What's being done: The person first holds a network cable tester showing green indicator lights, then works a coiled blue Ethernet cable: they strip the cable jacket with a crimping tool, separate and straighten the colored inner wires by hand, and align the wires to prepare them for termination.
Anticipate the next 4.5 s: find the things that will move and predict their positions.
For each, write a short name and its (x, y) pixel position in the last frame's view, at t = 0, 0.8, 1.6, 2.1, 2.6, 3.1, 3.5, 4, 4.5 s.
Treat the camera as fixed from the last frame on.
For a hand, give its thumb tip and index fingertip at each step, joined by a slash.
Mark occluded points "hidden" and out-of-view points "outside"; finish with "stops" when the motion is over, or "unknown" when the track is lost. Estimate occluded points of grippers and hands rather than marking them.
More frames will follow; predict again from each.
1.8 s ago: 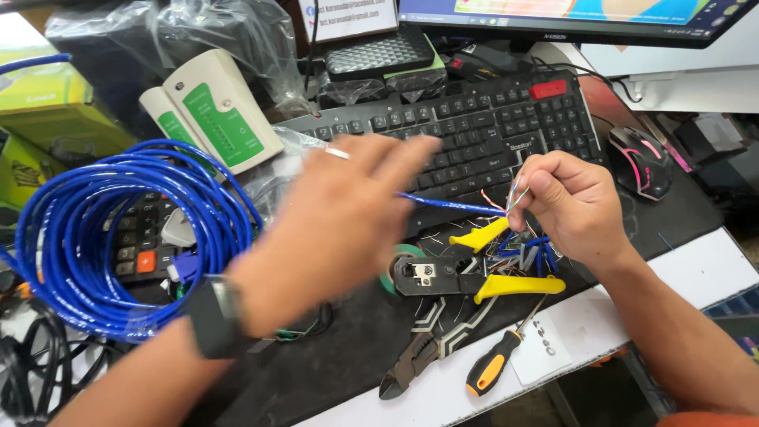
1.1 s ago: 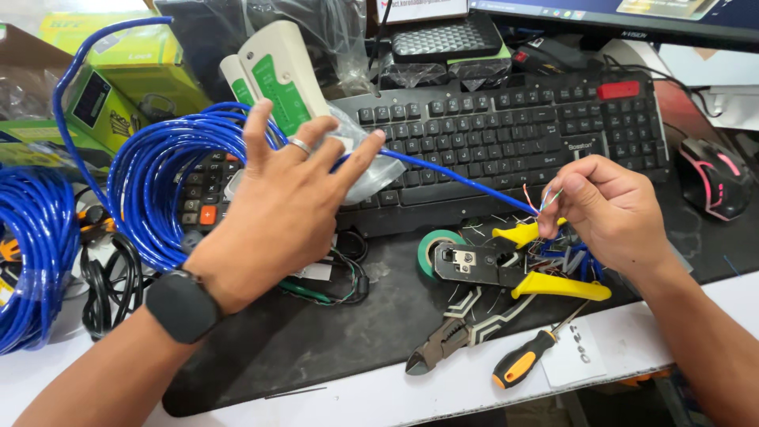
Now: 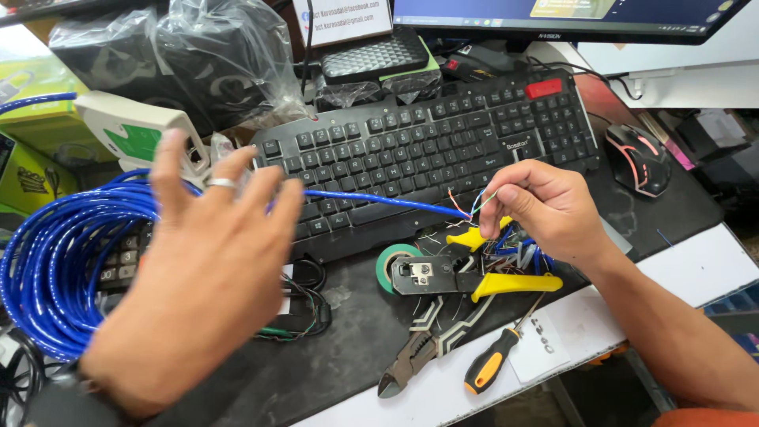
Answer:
coiled blue Ethernet cable: (125, 219) (211, 262) (203, 260) stops
small clear plastic bag: (225, 160) (239, 189) stops
left hand: (258, 244)/(285, 184) (483, 189)/(470, 179) (473, 232)/(464, 216) (471, 215)/(461, 199) (464, 207)/(454, 193) (461, 207)/(453, 197) (465, 211)/(455, 198) stops
right hand: (505, 193)/(490, 193) (515, 187)/(507, 182) (511, 242)/(497, 237) (502, 227)/(493, 217) (502, 216)/(484, 206) (497, 221)/(477, 202) (503, 222)/(481, 202) (507, 213)/(479, 203) (504, 225)/(480, 207)

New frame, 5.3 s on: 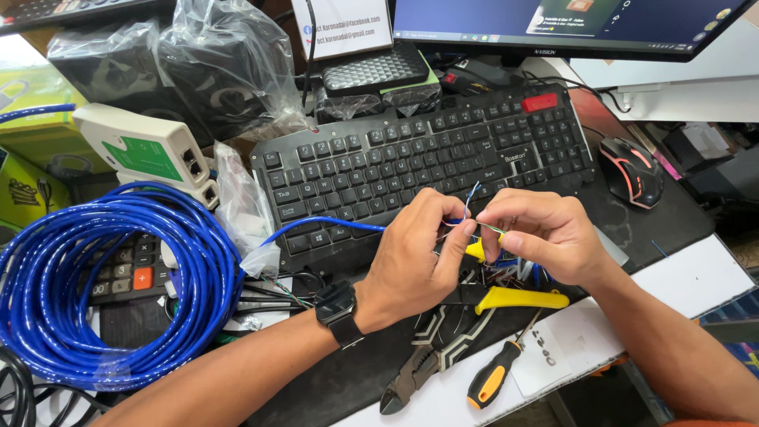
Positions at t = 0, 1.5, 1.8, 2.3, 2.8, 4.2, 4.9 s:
left hand: (469, 228)/(461, 216) (458, 221)/(454, 207) (460, 227)/(463, 217) (470, 238)/(469, 230) (474, 244)/(475, 235) (461, 233)/(461, 218) (465, 233)/(464, 218)
right hand: (507, 241)/(482, 221) (485, 232)/(483, 221) (483, 224)/(487, 215) (507, 221)/(509, 219) (507, 238)/(509, 236) (482, 248)/(480, 239) (512, 216)/(499, 204)

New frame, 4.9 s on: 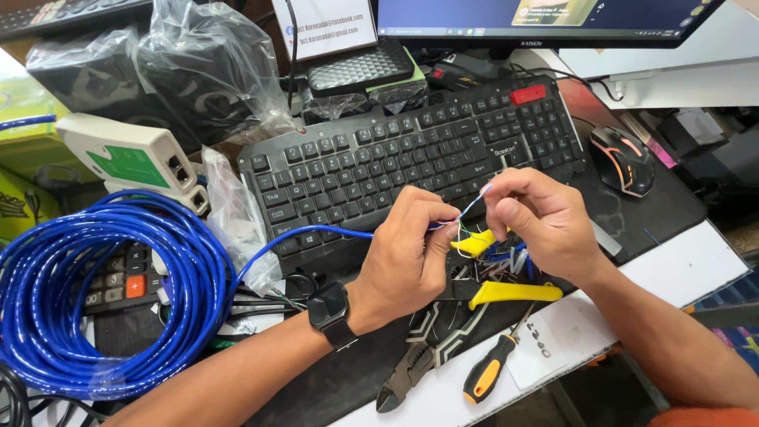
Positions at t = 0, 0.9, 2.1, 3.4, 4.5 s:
left hand: (453, 226)/(451, 212) (457, 220)/(439, 199) (455, 223)/(453, 214) (456, 220)/(456, 221) (460, 226)/(463, 228)
right hand: (501, 208)/(488, 197) (510, 199)/(503, 199) (487, 214)/(486, 206) (517, 197)/(496, 201) (516, 216)/(503, 221)

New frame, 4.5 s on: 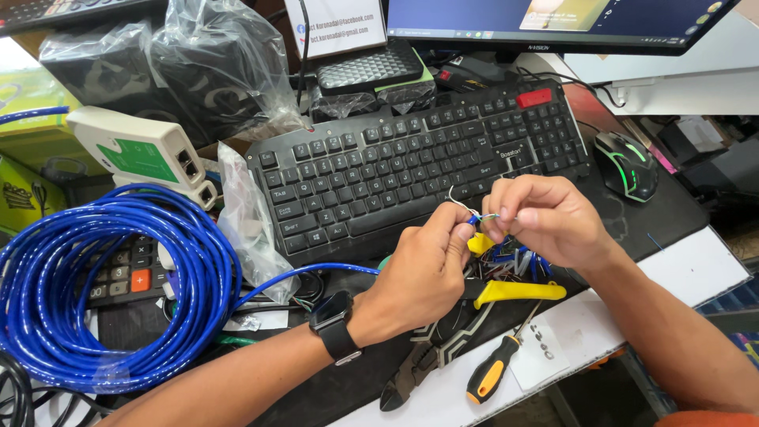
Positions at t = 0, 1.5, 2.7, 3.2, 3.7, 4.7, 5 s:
right hand: (524, 218)/(510, 223) (516, 209)/(506, 190) (496, 223)/(497, 207) (500, 229)/(511, 206) (492, 251)/(531, 241) (490, 232)/(490, 214) (492, 238)/(492, 221)

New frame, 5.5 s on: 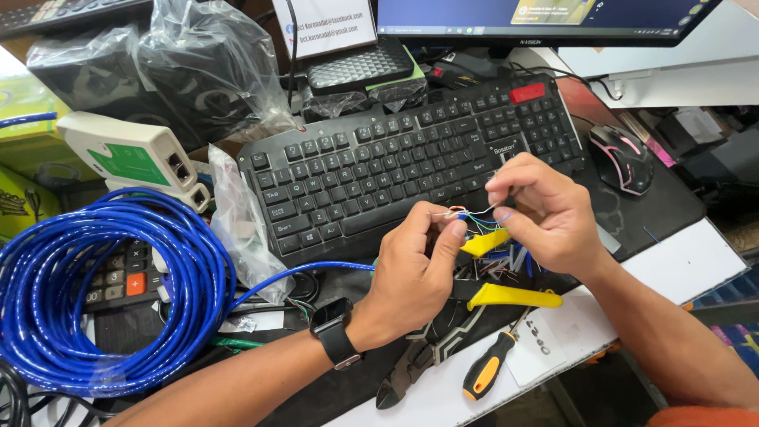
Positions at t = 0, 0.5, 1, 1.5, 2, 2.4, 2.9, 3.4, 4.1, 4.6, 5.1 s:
left hand: (461, 226)/(456, 223) (470, 237)/(457, 228) (468, 246)/(464, 220) (464, 238)/(454, 207) (474, 244)/(466, 238) (471, 245)/(472, 243) (473, 240)/(474, 247) (473, 243)/(474, 247) (466, 232)/(468, 243) (464, 230)/(467, 239) (457, 223)/(460, 233)
right hand: (500, 214)/(494, 191) (515, 201)/(491, 193) (488, 243)/(472, 239) (503, 229)/(492, 226) (511, 235)/(507, 223) (500, 237)/(504, 225) (488, 230)/(498, 219) (485, 234)/(500, 226) (490, 218)/(492, 213) (506, 213)/(497, 210) (563, 149)/(546, 145)

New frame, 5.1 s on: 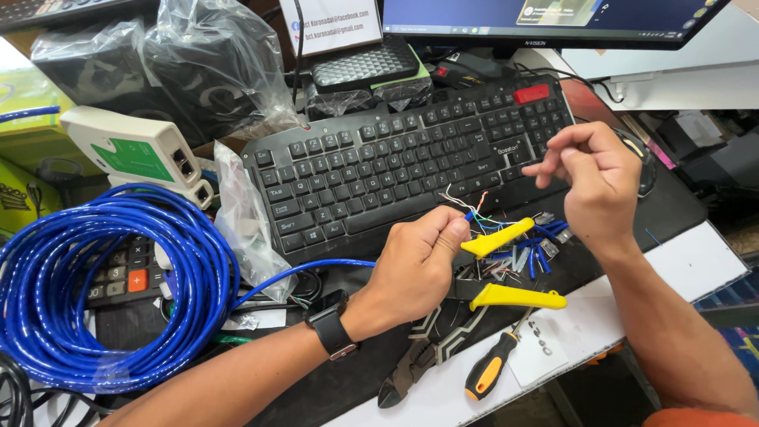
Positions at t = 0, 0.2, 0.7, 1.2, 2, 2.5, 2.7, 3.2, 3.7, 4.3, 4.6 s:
left hand: (463, 222)/(465, 233) (464, 224)/(467, 234) (466, 225)/(467, 236) (465, 226)/(467, 240) (465, 225)/(467, 237) (465, 223)/(466, 240) (465, 222)/(463, 240) (453, 211)/(458, 238) stops
right hand: (569, 149)/(552, 145) (564, 153)/(547, 154) (515, 195)/(503, 185) (511, 215)/(501, 210) (551, 175)/(536, 154) (500, 213)/(491, 210) (511, 209)/(498, 205) (514, 189)/(496, 186) (513, 178)/(490, 183) (522, 198)/(496, 195) (503, 218)/(476, 194)

